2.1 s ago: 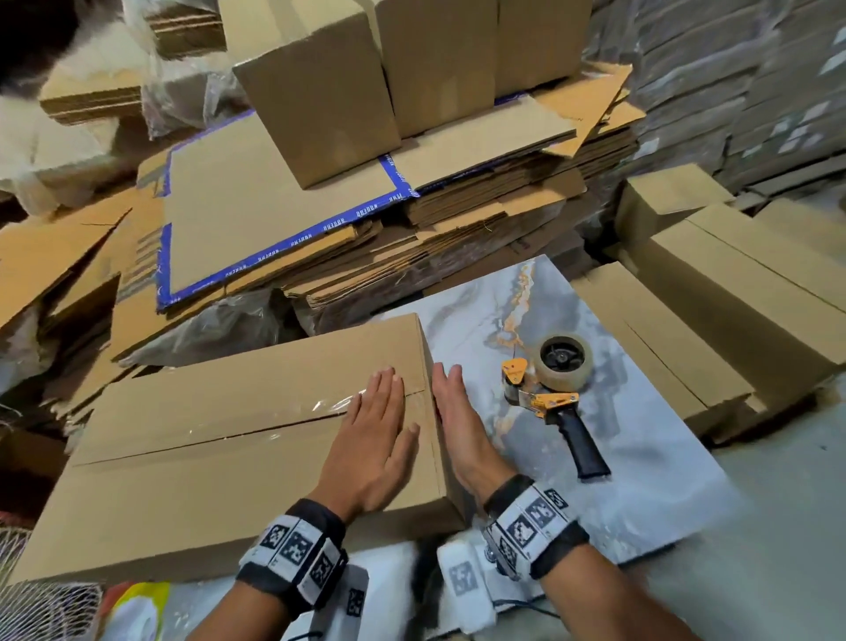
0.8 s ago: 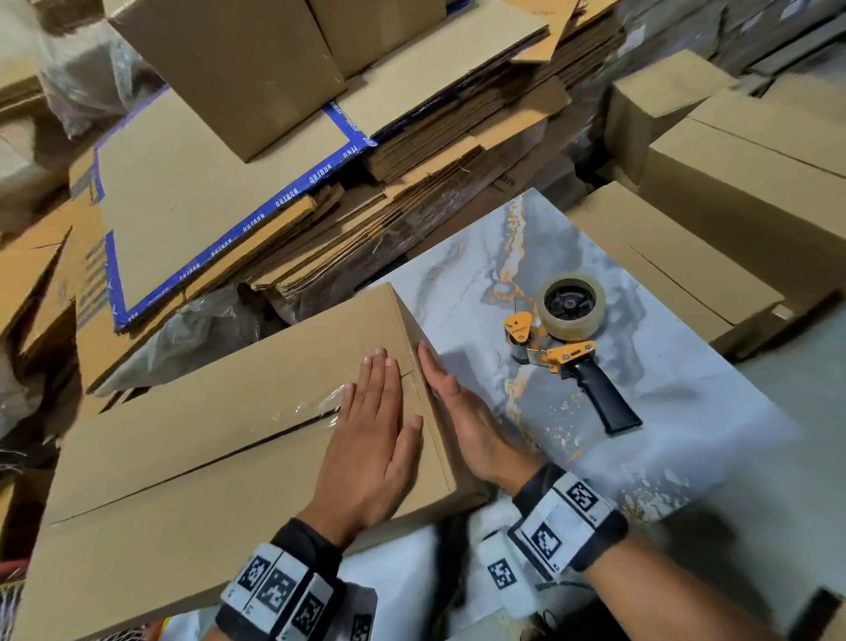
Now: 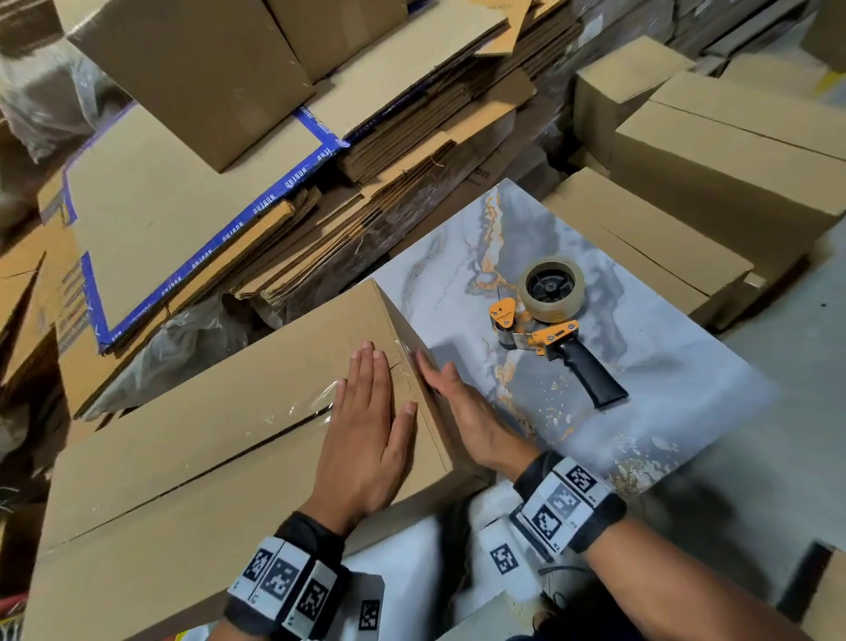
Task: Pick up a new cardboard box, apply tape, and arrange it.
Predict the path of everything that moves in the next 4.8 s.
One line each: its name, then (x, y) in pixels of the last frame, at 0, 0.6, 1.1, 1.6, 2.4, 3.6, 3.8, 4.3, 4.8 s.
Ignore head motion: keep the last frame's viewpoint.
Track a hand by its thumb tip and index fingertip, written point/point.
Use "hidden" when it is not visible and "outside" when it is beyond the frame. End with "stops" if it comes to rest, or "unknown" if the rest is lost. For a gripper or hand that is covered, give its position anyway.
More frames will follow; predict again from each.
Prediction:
long brown cardboard box: (245, 463) (245, 463) (245, 463) (245, 463) (245, 463) (245, 463) (245, 463) (245, 463) (272, 485)
left hand: (408, 405)/(382, 349) (402, 396)/(351, 356) (413, 406)/(356, 360) (390, 415)/(349, 366) (382, 430)/(351, 374) (382, 431)/(337, 384) (390, 427)/(339, 384) (379, 439)/(326, 398) (329, 447)/(282, 414)
right hand: (443, 360)/(410, 343) (388, 370)/(400, 327) (392, 365)/(392, 343) (399, 340)/(396, 348) (396, 361)/(379, 339) (380, 380)/(375, 343) (387, 380)/(379, 351) (386, 377)/(363, 339) (371, 402)/(371, 344)

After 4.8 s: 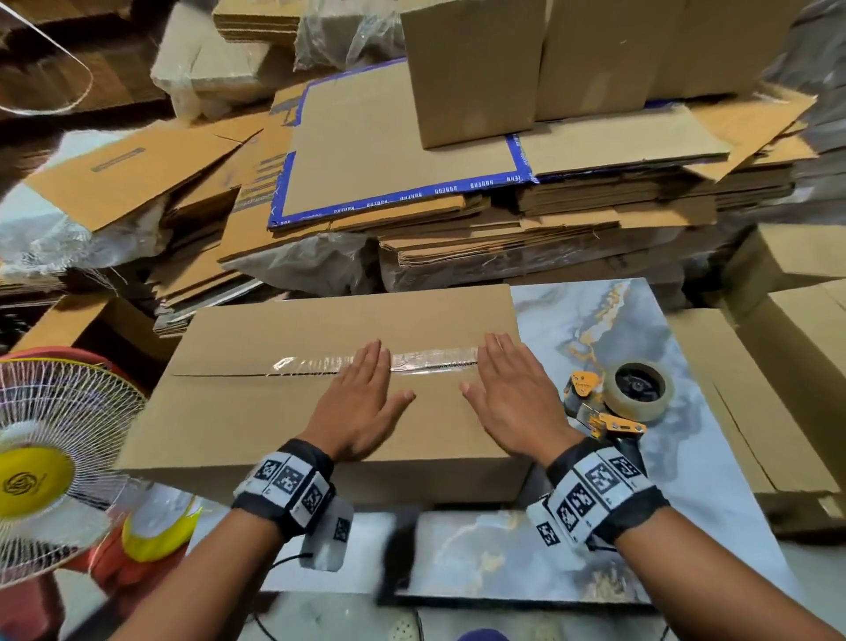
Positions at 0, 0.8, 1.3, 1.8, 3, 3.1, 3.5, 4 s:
long brown cardboard box: (337, 394) (340, 393) (338, 396) (351, 390) (350, 394) (355, 395) (357, 392) (361, 391)
left hand: (412, 391)/(387, 347) (347, 398)/(332, 350) (275, 389)/(262, 348) (231, 389)/(214, 348) (267, 399)/(247, 352) (235, 391)/(213, 351) (182, 384)/(168, 353) (173, 383)/(187, 391)
right hand: (464, 379)/(482, 338) (439, 366)/(487, 340) (350, 385)/(388, 348) (334, 370)/(385, 346) (336, 372)/(383, 346) (338, 373)/(383, 346) (296, 393)/(332, 344) (281, 398)/(320, 353)

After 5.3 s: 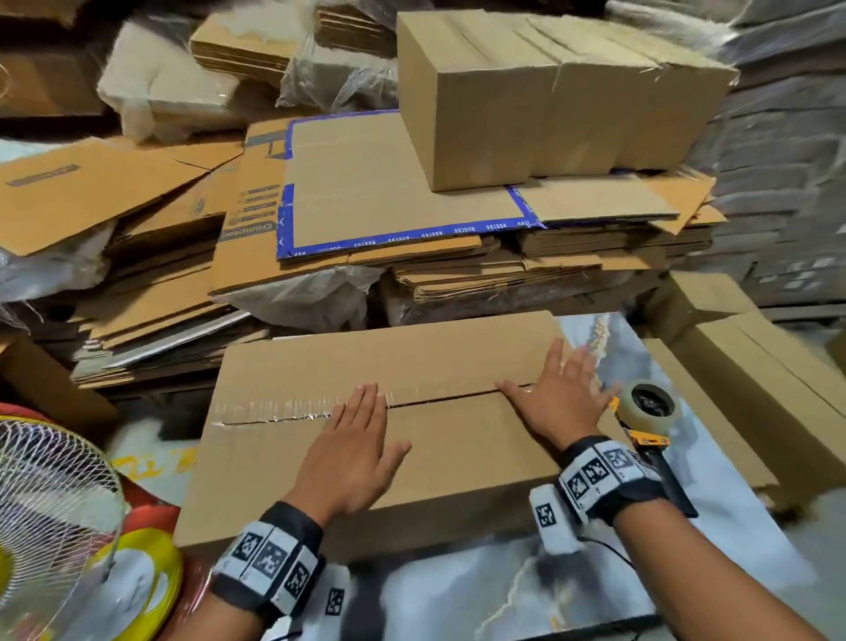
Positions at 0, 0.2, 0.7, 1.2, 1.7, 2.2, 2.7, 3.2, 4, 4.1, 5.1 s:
long brown cardboard box: (394, 434) (394, 426) (409, 430) (436, 424) (463, 427) (479, 423) (485, 428) (485, 428) (485, 428) (485, 428) (476, 428)
left hand: (408, 439)/(384, 390) (419, 440)/(387, 388) (515, 432)/(471, 379) (553, 423)/(496, 373) (567, 419)/(502, 372) (623, 409)/(569, 359) (636, 399)/(586, 352) (610, 393)/(583, 353) (613, 391)/(580, 350) (614, 391)/(581, 350) (574, 421)/(524, 378)
right hand: (499, 376)/(564, 338) (538, 365)/(580, 378) (586, 361)/(575, 389) (568, 362)/(569, 368) (576, 361)/(559, 374) (595, 358)/(563, 364) (602, 362)/(570, 367) (628, 342)/(578, 351) (638, 346)/(582, 351) (635, 346)/(584, 350) (568, 393)/(558, 359)

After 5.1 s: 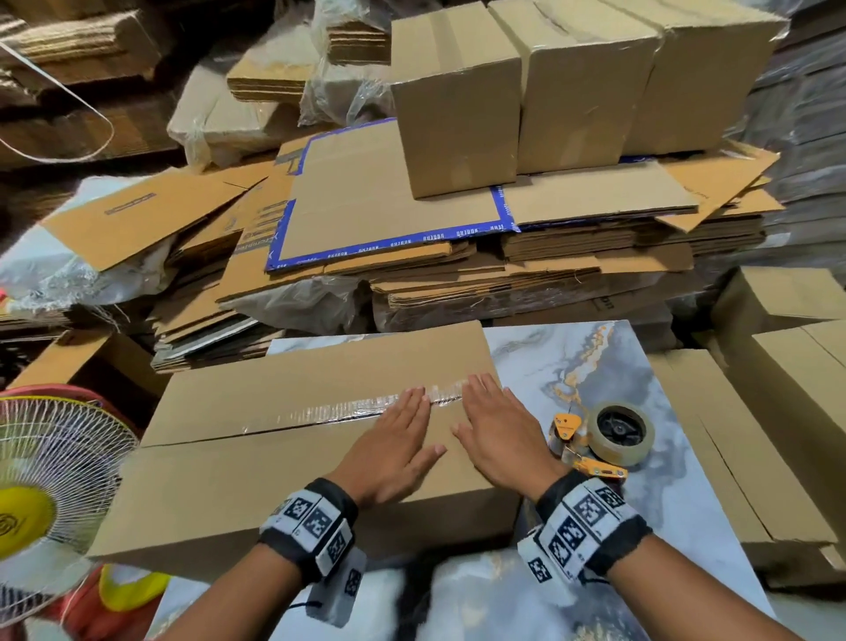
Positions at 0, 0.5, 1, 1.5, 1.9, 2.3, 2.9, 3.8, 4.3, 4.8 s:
long brown cardboard box: (317, 444) (315, 443) (321, 443) (329, 439) (330, 437) (311, 410) (338, 430) (400, 427) (396, 435) (395, 426)
left hand: (445, 445)/(427, 395) (373, 447)/(357, 402) (315, 450)/(300, 406) (194, 437)/(169, 409) (171, 447)/(180, 426) (157, 423)/(144, 413) (219, 441)/(225, 407) (301, 512)/(312, 479) (343, 489)/(333, 474) (508, 514)/(482, 451)
right hand: (458, 415)/(465, 377) (403, 425)/(421, 388) (338, 427)/(361, 391) (304, 432)/(335, 391) (212, 470)/(252, 426) (322, 421)/(340, 409) (402, 439)/(438, 423) (363, 567)/(379, 483) (455, 509)/(465, 455) (593, 493)/(611, 526)

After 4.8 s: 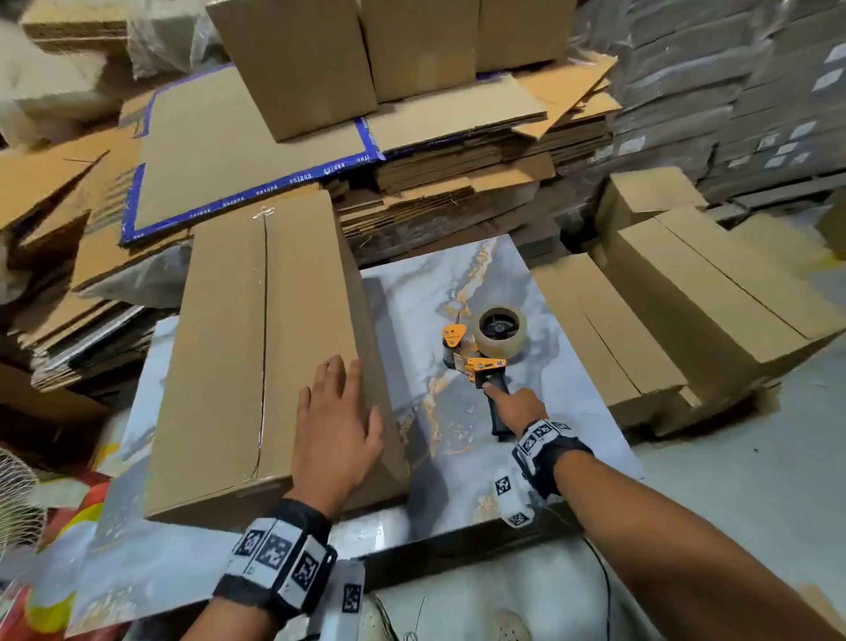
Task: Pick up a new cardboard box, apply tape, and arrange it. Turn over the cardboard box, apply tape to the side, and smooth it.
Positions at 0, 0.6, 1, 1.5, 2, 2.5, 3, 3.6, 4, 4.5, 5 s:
long brown cardboard box: (275, 363) (264, 376) (264, 376) (264, 376) (264, 376) (264, 376) (264, 376) (264, 376) (264, 376) (260, 379) (260, 385)
orange and black tape dispenser with tape roll: (486, 357) (455, 364) (323, 377) (187, 402) (112, 423) (85, 453) (145, 437) (166, 439) (164, 437) (144, 442) (289, 420)
left hand: (375, 408)/(355, 364) (339, 421)/(331, 378) (220, 384)/(243, 396) (141, 456)/(150, 433) (119, 474)/(137, 451) (95, 496)/(117, 478) (56, 491)/(61, 511) (143, 493)/(129, 508) (98, 487)/(85, 534) (122, 477)/(108, 515) (109, 475)/(125, 483)
right hand: (480, 386)/(500, 411) (442, 418)/(446, 415) (345, 437)/(352, 447) (231, 462)/(240, 478) (170, 479)/(174, 486) (158, 489)/(153, 504) (214, 466)/(207, 478) (220, 471)/(225, 471) (232, 468)/(231, 466) (234, 466)/(233, 461) (361, 448)/(374, 446)

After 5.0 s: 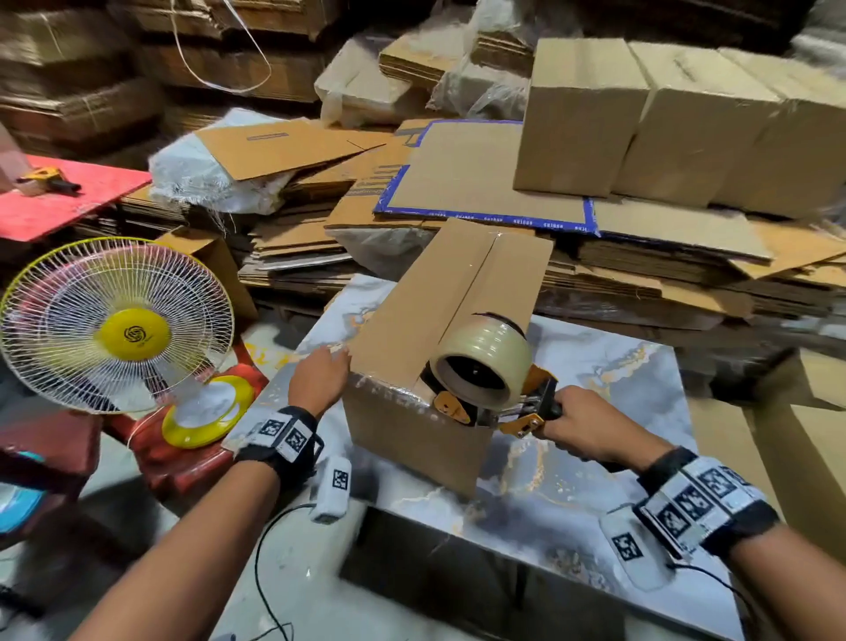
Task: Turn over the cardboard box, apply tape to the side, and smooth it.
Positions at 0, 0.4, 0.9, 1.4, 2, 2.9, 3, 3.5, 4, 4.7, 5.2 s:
long brown cardboard box: (443, 350) (450, 345) (455, 342) (462, 334) (470, 335) (482, 329) (482, 329) (467, 334) (461, 333) stops
orange and black tape dispenser with tape roll: (489, 381) (484, 382) (516, 405) (530, 438) (562, 464) (616, 471) stops
left hand: (341, 352)/(339, 364) (420, 434)/(430, 391) (463, 444)/(468, 398) (474, 435)/(480, 368) (475, 439)/(476, 371) (501, 467)/(477, 377) (497, 473)/(479, 375) (480, 357)/(474, 325) (481, 368)/(478, 337) stops
right hand: (532, 430)/(549, 433) (526, 430)/(556, 438) (553, 450)/(593, 464) (578, 486)/(607, 498) (608, 518)/(622, 524) (608, 468)/(626, 478) (594, 441)/(600, 445) (556, 365)/(552, 354) (517, 396)/(522, 392) (535, 375)/(531, 365) (523, 384)/(526, 375)

